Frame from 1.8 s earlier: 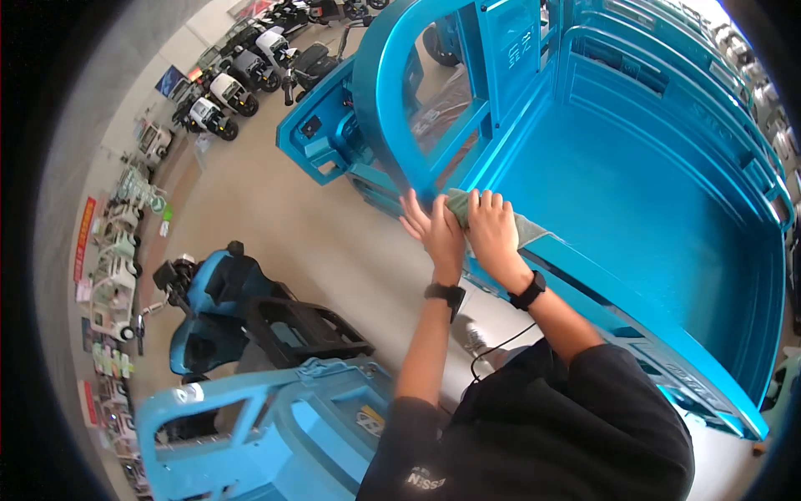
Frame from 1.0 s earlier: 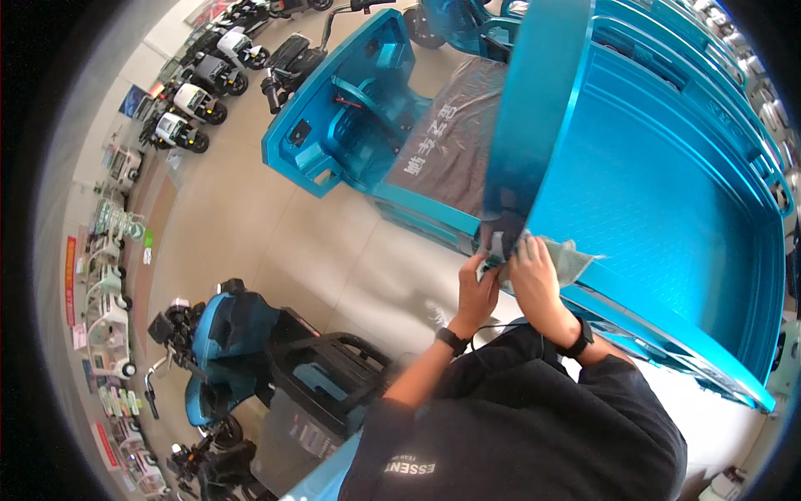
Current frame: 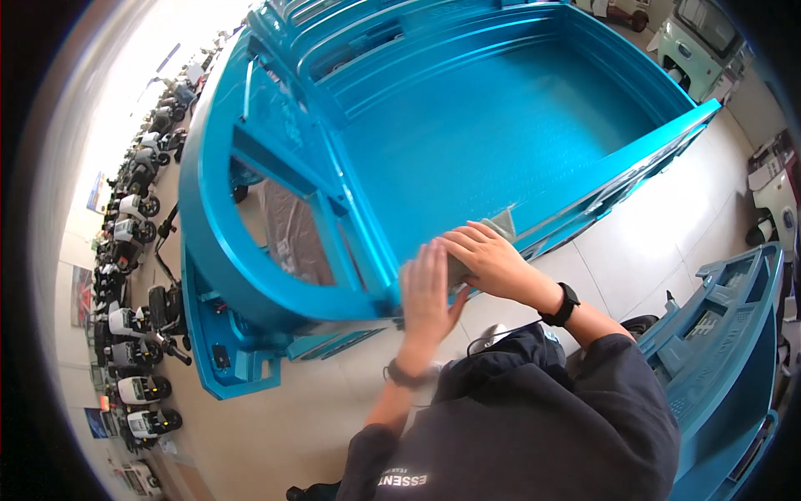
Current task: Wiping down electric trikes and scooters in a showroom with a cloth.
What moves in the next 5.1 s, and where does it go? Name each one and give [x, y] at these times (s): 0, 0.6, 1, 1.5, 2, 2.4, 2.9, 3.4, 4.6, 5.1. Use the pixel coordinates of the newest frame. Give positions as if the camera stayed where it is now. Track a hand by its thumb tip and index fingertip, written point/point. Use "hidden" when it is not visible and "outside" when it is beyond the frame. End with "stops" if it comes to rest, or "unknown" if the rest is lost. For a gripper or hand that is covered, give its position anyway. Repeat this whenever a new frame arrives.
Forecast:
gray-green cloth: [471, 253] [555, 196] [618, 167] [660, 138] [688, 119] [697, 107] [700, 105] [691, 130] [691, 143] [682, 104]
left hand: [460, 284]/[439, 249] [566, 213]/[540, 177] [633, 175]/[606, 147] [664, 153]/[650, 130] [688, 128]/[676, 111] [697, 105]/[691, 95] [704, 104]/[697, 93] [699, 130]/[692, 121] [685, 140]/[673, 133] [679, 111]/[675, 110]
right hand: [466, 277]/[442, 243] [556, 217]/[558, 178] [614, 184]/[615, 147] [656, 154]/[653, 129] [680, 131]/[679, 111] [691, 115]/[690, 100] [697, 111]/[695, 99] [695, 137]/[688, 125] [692, 136]/[686, 136] [685, 96]/[682, 98]

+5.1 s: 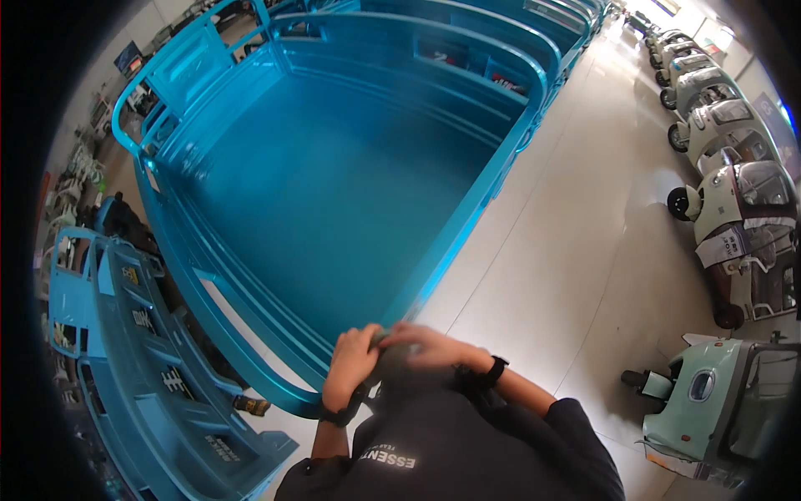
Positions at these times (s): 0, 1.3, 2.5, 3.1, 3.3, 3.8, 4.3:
gray-green cloth: [390, 354] [485, 165] [520, 159] [514, 146] [510, 150] [498, 172] [461, 224]
left hand: [377, 349]/[378, 341] [474, 186]/[462, 177] [521, 157]/[503, 145] [515, 156]/[499, 141] [516, 159]/[497, 140] [504, 181]/[484, 165] [458, 222]/[442, 211]
right hand: [410, 361]/[384, 346] [503, 162]/[497, 143] [524, 152]/[506, 135] [520, 153]/[500, 135] [519, 154]/[499, 137] [507, 174]/[481, 163] [451, 218]/[439, 213]

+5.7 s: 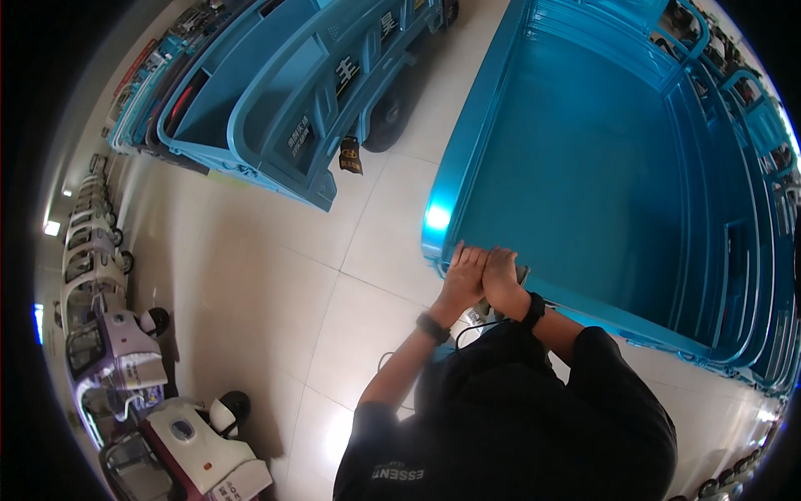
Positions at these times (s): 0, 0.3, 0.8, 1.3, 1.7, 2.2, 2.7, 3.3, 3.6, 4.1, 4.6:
gray-green cloth: [501, 276] [499, 274] [482, 265] [484, 258] [574, 287] [641, 312] [662, 331] [694, 342] [692, 383] [735, 382] [720, 369]
left hand: [492, 276]/[494, 248] [479, 273]/[484, 247] [477, 269]/[483, 241] [482, 263]/[483, 232] [561, 286]/[571, 264] [621, 307]/[631, 295] [640, 336]/[659, 319] [678, 365]/[690, 348] [688, 388]/[697, 377] [731, 379]/[738, 375] [706, 389]/[718, 368]
right hand: [493, 280]/[497, 255] [485, 274]/[493, 253] [481, 263]/[490, 244] [486, 263]/[493, 243] [568, 286]/[580, 271] [632, 313]/[644, 303] [649, 337]/[667, 324] [680, 363]/[693, 352] [691, 390]/[699, 382] [729, 396]/[736, 391] [724, 376]/[729, 366]

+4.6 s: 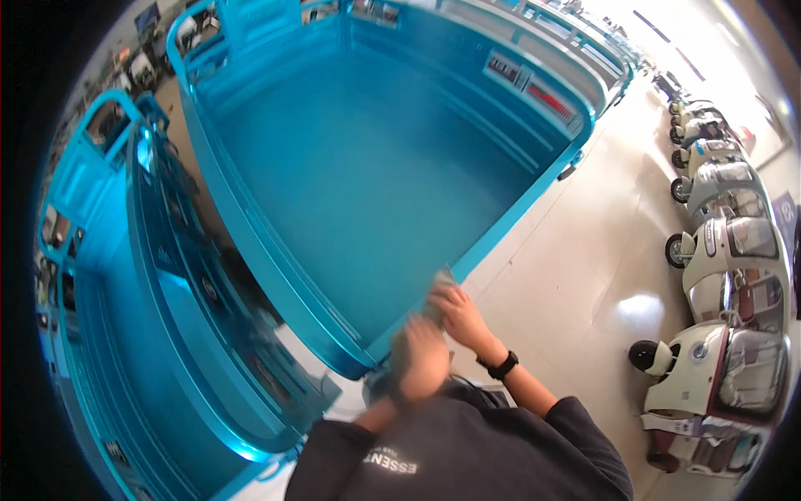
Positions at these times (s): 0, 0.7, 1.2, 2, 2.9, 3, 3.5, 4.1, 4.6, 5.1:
gray-green cloth: [425, 316] [438, 279] [502, 216] [550, 177] [553, 176] [557, 179] [563, 134] [469, 254] [412, 302] [318, 346]
left hand: [445, 348]/[423, 316] [446, 285]/[431, 256] [503, 228]/[490, 202] [556, 195]/[546, 166] [560, 188]/[550, 167] [562, 191]/[554, 172] [566, 173]/[571, 150] [493, 284]/[480, 280] [437, 314]/[420, 316] [347, 367]/[334, 372]
right hand: [443, 312]/[430, 298] [457, 265]/[449, 250] [512, 219]/[508, 199] [561, 183]/[559, 167] [564, 186]/[560, 163] [564, 188]/[559, 165] [582, 138]/[580, 124] [482, 242]/[460, 227] [431, 301]/[402, 292] [362, 346]/[327, 345]

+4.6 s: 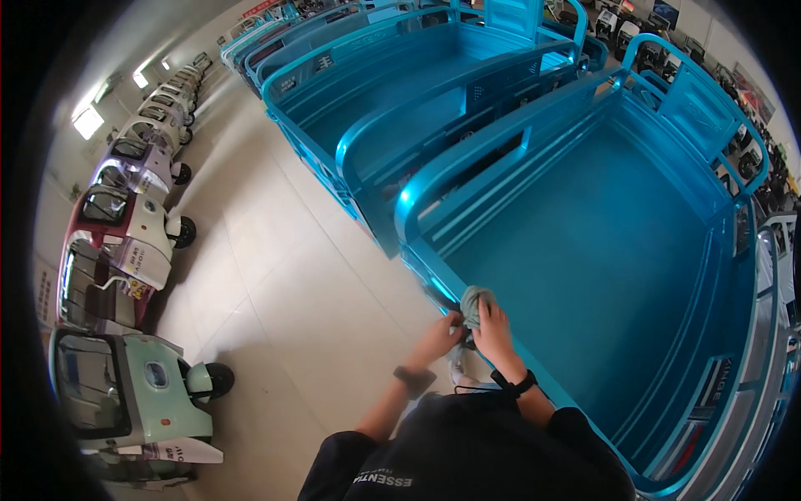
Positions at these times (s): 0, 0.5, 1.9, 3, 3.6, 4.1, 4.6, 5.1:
gray-green cloth: [474, 307] [434, 201] [340, 170] [289, 128] [272, 101] [279, 95] [276, 113] [292, 89]
left hand: [462, 331]/[461, 316] [417, 226]/[413, 215] [327, 179]/[330, 182] [279, 130]/[282, 131] [268, 110]/[270, 108] [274, 106]/[282, 100] [269, 114]/[275, 113] [292, 93]/[294, 95]
right hand: [475, 327]/[483, 297] [435, 238]/[435, 203] [326, 179]/[329, 155] [294, 126]/[296, 122] [279, 87]/[280, 79] [281, 90]/[284, 81] [278, 113]/[282, 112] [299, 81]/[300, 79]

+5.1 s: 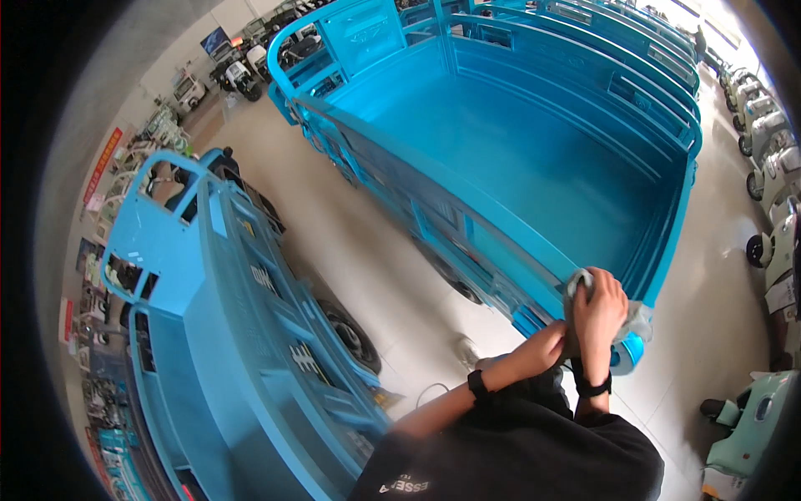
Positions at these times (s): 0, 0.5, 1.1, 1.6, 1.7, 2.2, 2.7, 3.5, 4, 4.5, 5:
gray-green cloth: [591, 311] [455, 205] [397, 162] [343, 127] [335, 122] [308, 125] [306, 112] [308, 121] [285, 96] stops
left hand: [563, 339]/[570, 328] [441, 223]/[438, 209] [388, 179]/[391, 169] [338, 143]/[339, 138] [329, 140]/[331, 135] [303, 141]/[305, 138] [305, 122]/[307, 121] [302, 125]/[305, 125] [279, 96]/[282, 95] [280, 98]/[281, 92] [282, 104]/[285, 103]
right hand: [583, 286]/[592, 272] [433, 192]/[442, 160] [385, 139]/[400, 127] [334, 116]/[342, 104] [325, 112]/[331, 100] [293, 119]/[289, 116] [305, 101]/[305, 99] [304, 115]/[308, 113] [289, 95]/[291, 89] stops

